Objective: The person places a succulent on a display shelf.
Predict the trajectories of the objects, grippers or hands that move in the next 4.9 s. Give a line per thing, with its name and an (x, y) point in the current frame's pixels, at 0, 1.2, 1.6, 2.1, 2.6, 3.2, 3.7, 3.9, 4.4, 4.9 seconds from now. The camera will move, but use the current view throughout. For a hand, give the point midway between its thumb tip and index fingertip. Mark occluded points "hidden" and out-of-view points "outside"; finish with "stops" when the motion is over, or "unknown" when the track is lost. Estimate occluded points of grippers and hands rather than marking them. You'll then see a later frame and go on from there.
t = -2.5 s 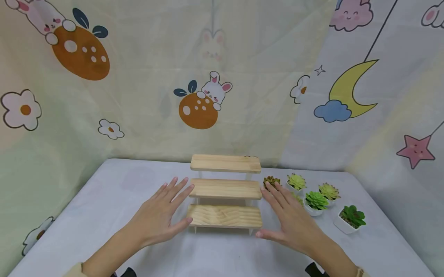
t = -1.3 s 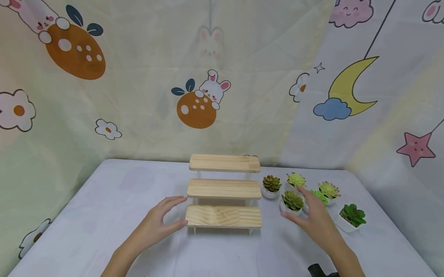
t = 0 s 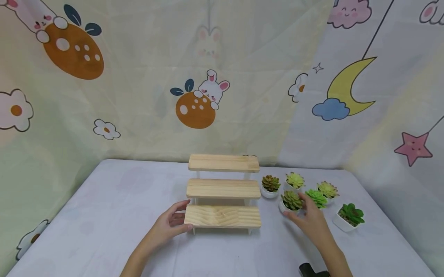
olive-green succulent in round white pot: (291, 202) (286, 203) (286, 203) (286, 203) (286, 202) (285, 203) (286, 202) (286, 201) (287, 198) (279, 197)
right hand: (294, 203) (290, 203) (291, 205) (290, 207) (289, 208) (289, 208) (290, 205) (290, 205) (291, 201) (282, 200)

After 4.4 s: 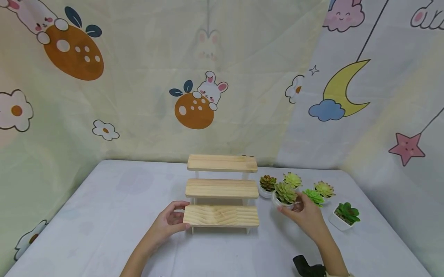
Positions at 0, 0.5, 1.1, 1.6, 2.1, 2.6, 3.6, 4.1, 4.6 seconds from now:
olive-green succulent in round white pot: (284, 196) (277, 195) (253, 204) (234, 210) (224, 210) (220, 210) (209, 209) stops
right hand: (289, 200) (280, 199) (255, 209) (237, 215) (227, 215) (224, 214) (213, 213) (213, 213) (231, 206)

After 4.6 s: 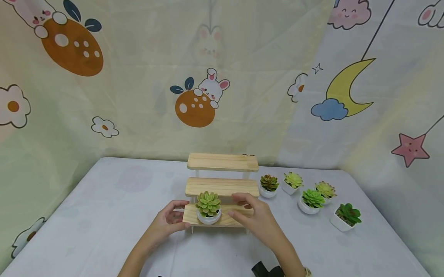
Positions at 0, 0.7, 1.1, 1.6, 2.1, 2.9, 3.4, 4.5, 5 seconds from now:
bright green succulent in round white pot: (312, 201) (312, 201) (312, 201) (312, 201) (312, 201) (314, 203) (307, 203) (302, 203) (302, 203)
right hand: (231, 206) (269, 190) (294, 186) (313, 191) (315, 196) (318, 200) (314, 201) (304, 207) (304, 207)

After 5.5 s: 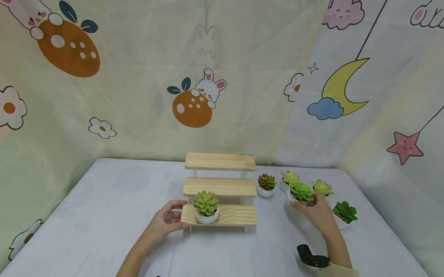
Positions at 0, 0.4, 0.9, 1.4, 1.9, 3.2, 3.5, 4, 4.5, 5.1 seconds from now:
bright green succulent in round white pot: (300, 195) (298, 191) (286, 189) (270, 193) (262, 196) (236, 208) stops
right hand: (303, 199) (300, 194) (287, 193) (272, 196) (263, 199) (237, 212) (237, 212) (237, 212) (245, 211) (281, 198)

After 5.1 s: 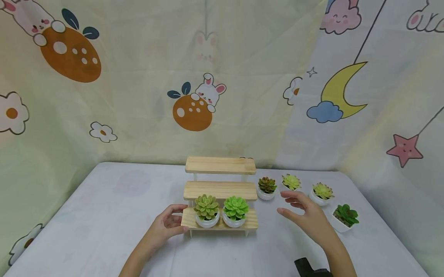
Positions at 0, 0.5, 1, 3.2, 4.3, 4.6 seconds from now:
dark green succulent in square white pot: (344, 218) (344, 218) (344, 218) (344, 218) (342, 211) (337, 207)
right hand: (281, 200) (313, 201) (341, 199) (353, 222) (354, 215) (348, 208)

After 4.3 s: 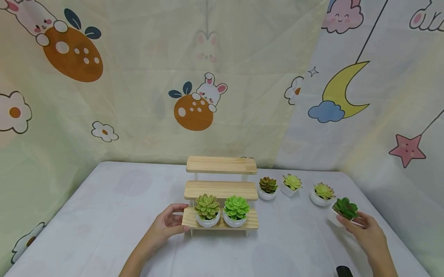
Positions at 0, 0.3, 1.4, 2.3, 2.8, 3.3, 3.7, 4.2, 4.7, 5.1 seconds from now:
dark green succulent in square white pot: (343, 212) (338, 207) (314, 189) (255, 179) (228, 177) (216, 178) (212, 180) stops
right hand: (355, 215) (349, 208) (322, 193) (260, 181) (232, 179) (220, 179) (218, 180) (216, 181) (222, 180) (239, 177)

